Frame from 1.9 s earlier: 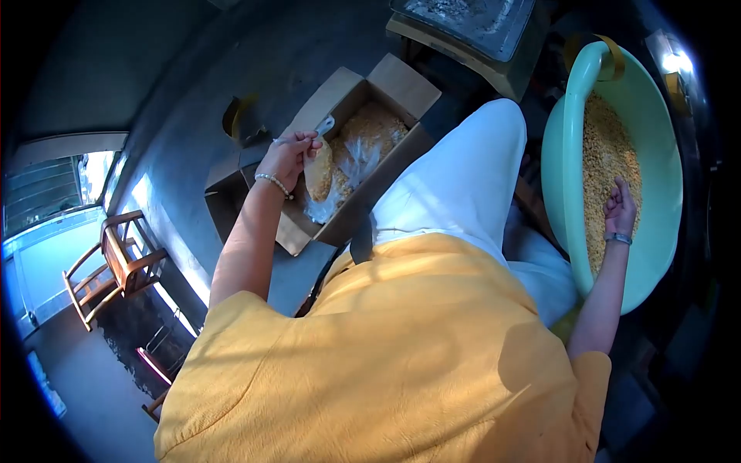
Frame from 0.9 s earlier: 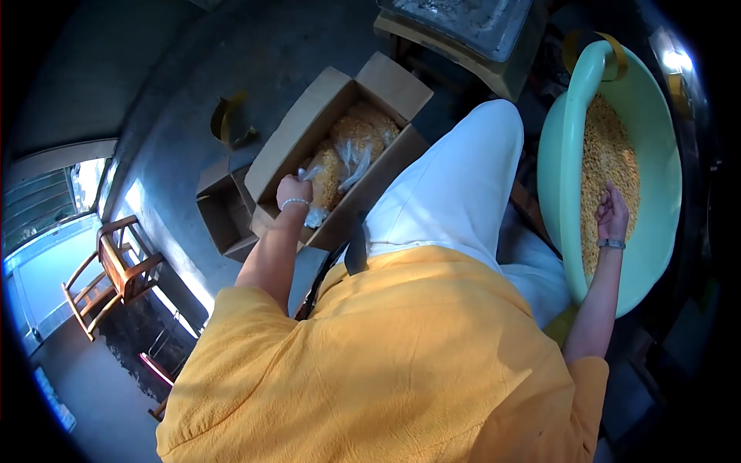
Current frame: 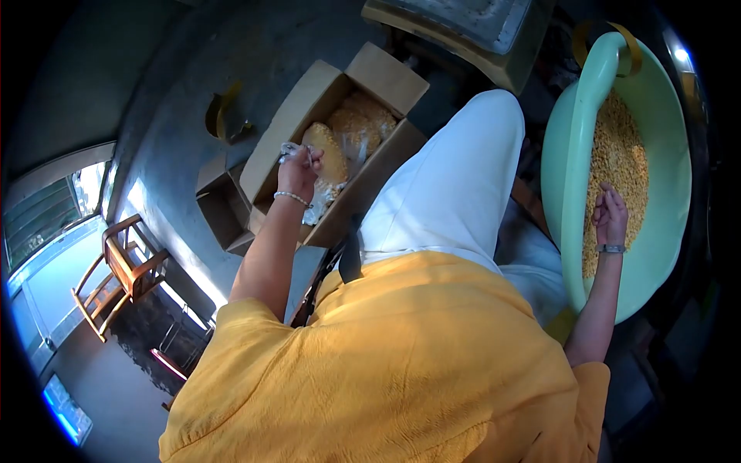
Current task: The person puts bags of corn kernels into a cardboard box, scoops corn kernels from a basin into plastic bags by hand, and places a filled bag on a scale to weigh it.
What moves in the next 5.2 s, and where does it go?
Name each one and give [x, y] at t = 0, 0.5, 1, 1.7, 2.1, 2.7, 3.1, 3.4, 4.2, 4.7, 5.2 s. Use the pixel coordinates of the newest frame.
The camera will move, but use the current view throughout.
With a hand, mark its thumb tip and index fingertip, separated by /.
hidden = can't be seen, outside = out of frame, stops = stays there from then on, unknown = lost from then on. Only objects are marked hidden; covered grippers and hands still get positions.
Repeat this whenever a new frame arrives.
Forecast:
knotted plastic bag of corn kernels: [325, 154] [365, 121] stops
left hand: [301, 146]/[308, 147] [340, 100]/[346, 98] [361, 118]/[358, 114] [353, 136]/[353, 147] [358, 143]/[350, 143] [357, 128]/[354, 133] [344, 135]/[341, 136] [359, 138]/[356, 116] [353, 145]/[342, 131] [358, 156]/[369, 135] [351, 161]/[357, 150]
right hand: [608, 192]/[603, 182] [605, 192]/[599, 183] [604, 192]/[597, 184] [602, 192]/[596, 185] [600, 192]/[593, 186] [597, 192]/[591, 187] [597, 192]/[590, 187] stops

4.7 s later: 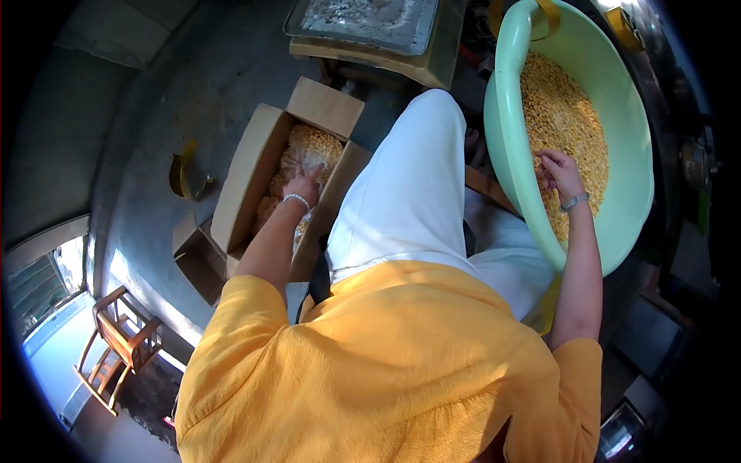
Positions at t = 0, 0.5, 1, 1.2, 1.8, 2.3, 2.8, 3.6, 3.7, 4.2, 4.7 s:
open clear plastic bag: hidden hidden hidden hidden hidden hidden hidden hidden hidden [525, 301] [547, 323]
left hand: [314, 187]/[320, 165] [307, 193]/[311, 181] [311, 207]/[311, 205] [309, 195]/[311, 196] [566, 182]/[569, 179] [550, 198]/[535, 175] [549, 189]/[537, 171] [550, 185]/[541, 170] [551, 185]/[542, 170] [552, 186]/[544, 169] [555, 187]/[548, 169]

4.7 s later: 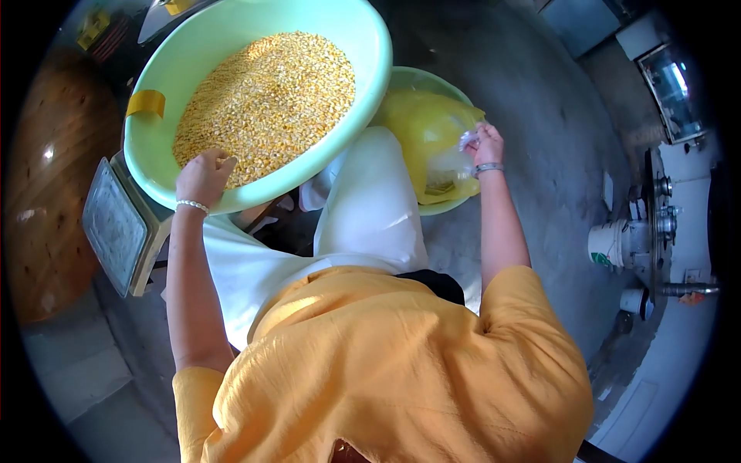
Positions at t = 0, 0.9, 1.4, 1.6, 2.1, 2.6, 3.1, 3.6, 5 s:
open clear plastic bag: [459, 160] [217, 91] [205, 118] [209, 116] [216, 132] [210, 147] [220, 131] [233, 141] [221, 134]
left hand: [232, 162]/[224, 160] [218, 122]/[221, 119] [175, 119]/[175, 119] [177, 115]/[177, 122] [200, 131]/[192, 114] [203, 135]/[202, 136] [205, 115]/[209, 110] [222, 163]/[217, 131] [191, 133]/[182, 111]
right hand: [479, 124]/[476, 122] [205, 18]/[202, 44] [207, 122]/[216, 113] [228, 95]/[231, 101] [209, 113]/[211, 112] [204, 134]/[206, 134] [242, 135]/[230, 120] [245, 128]/[232, 113] [229, 118]/[212, 121]

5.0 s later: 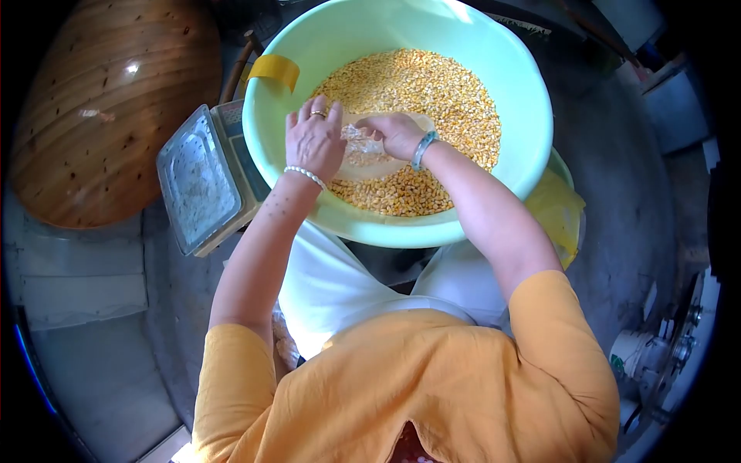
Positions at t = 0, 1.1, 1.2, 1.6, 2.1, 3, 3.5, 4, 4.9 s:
open clear plastic bag: [370, 149] [357, 158] [357, 155] [367, 153] [365, 150] [366, 151] [365, 150] [364, 148] [352, 150]
left hand: [340, 135]/[338, 108] [313, 148]/[305, 140] [309, 147]/[304, 139] [314, 142]/[316, 142] [314, 143]/[316, 141] [316, 143]/[314, 133] [326, 139]/[314, 128] [320, 130]/[314, 131] [320, 134]/[319, 127]
right hand: [380, 133]/[360, 128] [414, 145]/[423, 145] [415, 140]/[426, 143] [415, 85]/[417, 101] [338, 132]/[337, 138] [426, 90]/[423, 85] [408, 153]/[418, 146] [427, 112]/[435, 120] [352, 124]/[362, 126]

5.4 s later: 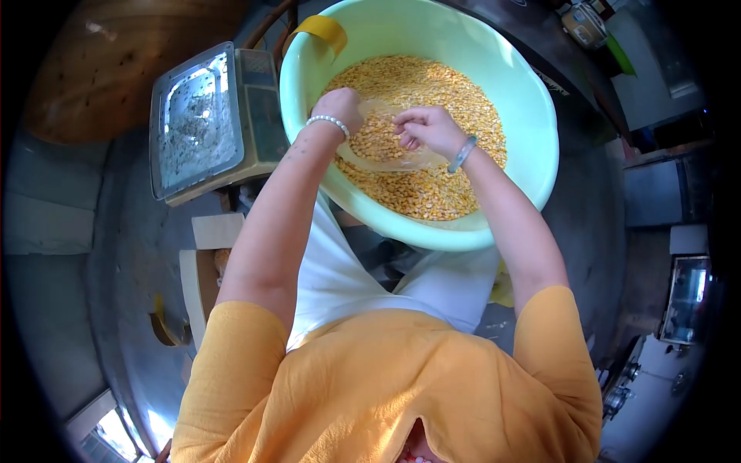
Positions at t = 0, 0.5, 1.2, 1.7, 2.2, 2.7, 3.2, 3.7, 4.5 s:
right hand: [408, 126]/[394, 122] [439, 154]/[444, 155] [429, 148]/[432, 153] [423, 103]/[426, 113] [398, 120]/[399, 126] [397, 141]/[380, 125] [455, 111]/[444, 104] [419, 146]/[419, 140] [462, 119]/[460, 124]

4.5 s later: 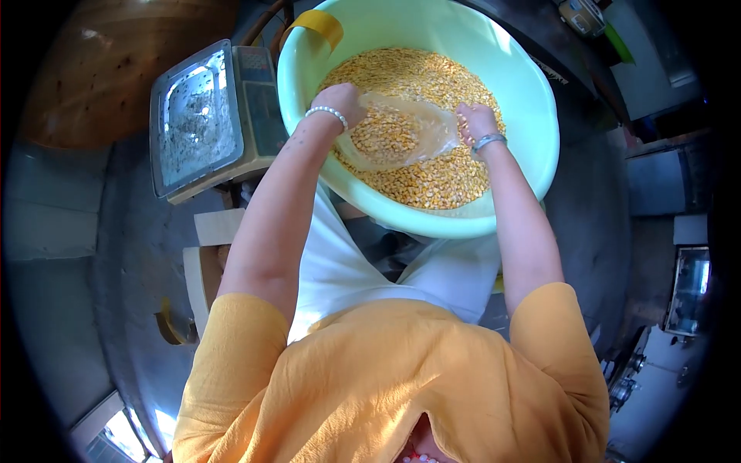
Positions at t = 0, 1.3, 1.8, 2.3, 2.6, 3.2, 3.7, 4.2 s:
left hand: [362, 109]/[351, 105] [351, 107]/[352, 105] [349, 112]/[348, 106] [355, 110]/[351, 105] [337, 110]/[339, 107] [347, 103]/[343, 103] [346, 108]/[344, 107] [345, 112]/[334, 114]
right hand: [461, 108]/[459, 113] [360, 166]/[354, 163] [453, 119]/[451, 115] [412, 140]/[415, 140] [417, 123]/[417, 127] [354, 123]/[364, 133] [364, 115]/[349, 111] [415, 109]/[401, 101]

